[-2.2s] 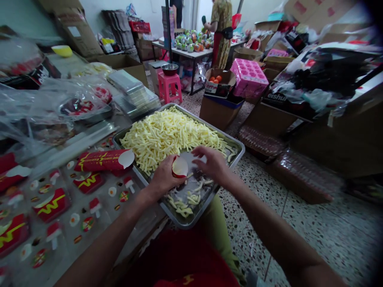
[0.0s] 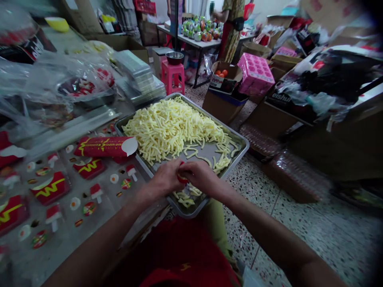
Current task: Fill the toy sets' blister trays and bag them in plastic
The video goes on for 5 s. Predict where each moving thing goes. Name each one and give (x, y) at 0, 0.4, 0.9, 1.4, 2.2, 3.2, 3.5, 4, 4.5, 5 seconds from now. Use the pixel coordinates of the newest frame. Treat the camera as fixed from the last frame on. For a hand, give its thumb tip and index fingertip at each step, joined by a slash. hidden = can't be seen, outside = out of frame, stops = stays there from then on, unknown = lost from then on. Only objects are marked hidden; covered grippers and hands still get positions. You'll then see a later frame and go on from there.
red fries carton: (181, 175) (178, 171) (173, 166) (184, 164) outside outside hidden hidden hidden hidden
red fries carton: hidden hidden hidden hidden hidden hidden hidden (131, 144) (161, 156) (152, 161)
short stack of nested red cartons: (107, 147) (107, 147) (107, 147) (107, 147) (107, 147) (107, 147) (98, 150) (86, 146) (108, 146) (108, 146)
left hand: (181, 180)/(183, 171) (188, 185)/(192, 166) (181, 176)/(177, 152) (192, 173)/(182, 157) (13, 240)/outside outside outside/(2, 195) (131, 154)/(135, 137) (167, 162)/(166, 136) (166, 168)/(160, 141)
right hand: (183, 175)/(180, 180) (183, 179)/(179, 182) (196, 153)/(189, 156) (192, 147)/(191, 145) outside outside (103, 153)/(111, 156) (138, 146)/(139, 150) (212, 163)/(207, 161) (211, 154)/(213, 153)

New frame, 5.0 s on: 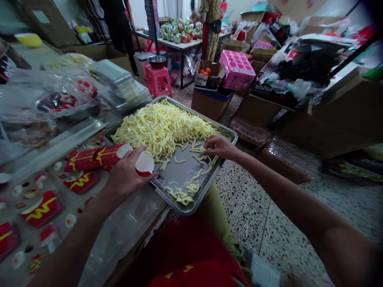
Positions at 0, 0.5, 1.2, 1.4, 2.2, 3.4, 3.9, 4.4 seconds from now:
red fries carton: (144, 166) (177, 166) (172, 174) (175, 168) (170, 162) (173, 172) (178, 176) (170, 169)
left hand: (159, 171)/(150, 145) (183, 176)/(176, 153) (178, 183)/(171, 163) (180, 174)/(173, 161) (178, 169)/(170, 148) (174, 179)/(170, 162) (181, 180)/(183, 161) (182, 178)/(174, 154)
right hand: (202, 151)/(205, 150) (197, 146)/(199, 146) (187, 158)/(186, 156) (177, 163)/(176, 163) (207, 153)/(205, 153) (188, 165)/(190, 168) (179, 174)/(175, 174) (202, 160)/(197, 158)

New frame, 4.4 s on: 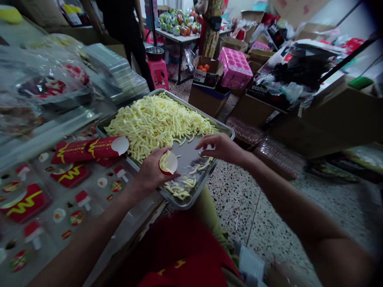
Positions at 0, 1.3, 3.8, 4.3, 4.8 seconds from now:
red fries carton: (168, 163) (172, 170) outside outside hidden
short stack of nested red cartons: (90, 149) (90, 149) (90, 149) (87, 155) (69, 154)
right hand: (201, 156)/(195, 153) (201, 167)/(200, 169) outside (108, 146)/(121, 152) (117, 147)/(121, 153)

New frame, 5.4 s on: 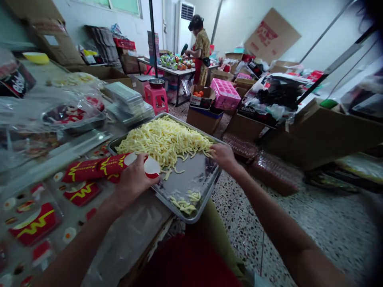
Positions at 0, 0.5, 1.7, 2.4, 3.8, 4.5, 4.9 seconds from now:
red fries carton: (151, 167) (163, 168) (170, 175) (173, 163) (166, 181) (163, 183) (160, 174)
left hand: (160, 174)/(150, 155) (173, 175)/(160, 153) (178, 184)/(165, 160) (183, 173)/(176, 153) (170, 190)/(161, 170) (168, 191)/(162, 171) (187, 178)/(189, 164)
right hand: (207, 153)/(205, 153) (216, 152)/(213, 150) (193, 161)/(191, 162) (182, 166)/(179, 171) (179, 180)/(178, 180) (180, 179)/(178, 177) (184, 175)/(180, 175)

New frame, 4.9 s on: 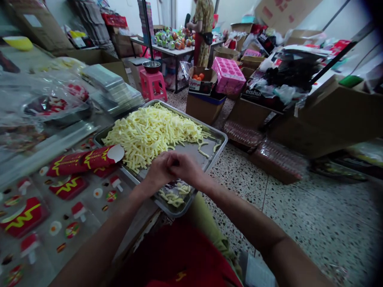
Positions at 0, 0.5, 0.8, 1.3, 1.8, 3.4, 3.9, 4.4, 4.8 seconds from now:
red fries carton: (144, 168) (136, 154) (123, 165) (133, 164) (163, 181) outside hidden hidden hidden
red fries carton: hidden hidden hidden hidden hidden hidden hidden (107, 156) (130, 160)
short stack of nested red cartons: (85, 160) (85, 160) (85, 160) (85, 160) (85, 160) (85, 160) (85, 160) (71, 166) (71, 161)
left hand: (175, 171)/(177, 157) (154, 164)/(140, 140) (143, 171)/(127, 149) (149, 173)/(136, 147) (167, 193)/(164, 162) outside unknown
right hand: (171, 168)/(166, 169) (183, 151)/(172, 147) (178, 145)/(171, 142) (196, 156)/(198, 155) (195, 171)/(197, 170) outside outside (108, 155)/(113, 159) (130, 169)/(134, 170)

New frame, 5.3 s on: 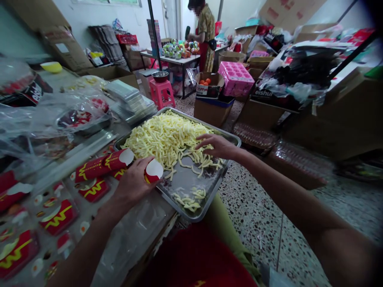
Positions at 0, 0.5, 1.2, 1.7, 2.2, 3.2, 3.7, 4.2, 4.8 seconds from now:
red fries carton: (153, 171) (156, 172) (174, 174) (187, 165) (169, 155) (181, 157) (176, 163) (166, 173) (140, 200)
left hand: (162, 174)/(153, 156) (166, 177)/(156, 156) (176, 180)/(171, 159) (186, 169)/(187, 153) (174, 164)/(168, 143) (189, 167)/(181, 149) (186, 170)/(177, 152) (180, 183)/(168, 158) (149, 197)/(134, 183)
right hand: (200, 154)/(193, 151) (206, 159)/(196, 158) (198, 166)/(201, 166) (193, 160)/(191, 162) (179, 157)/(176, 153) (185, 160)/(184, 165) (193, 163)/(186, 159) (208, 177)/(205, 179) (139, 200)/(139, 206)

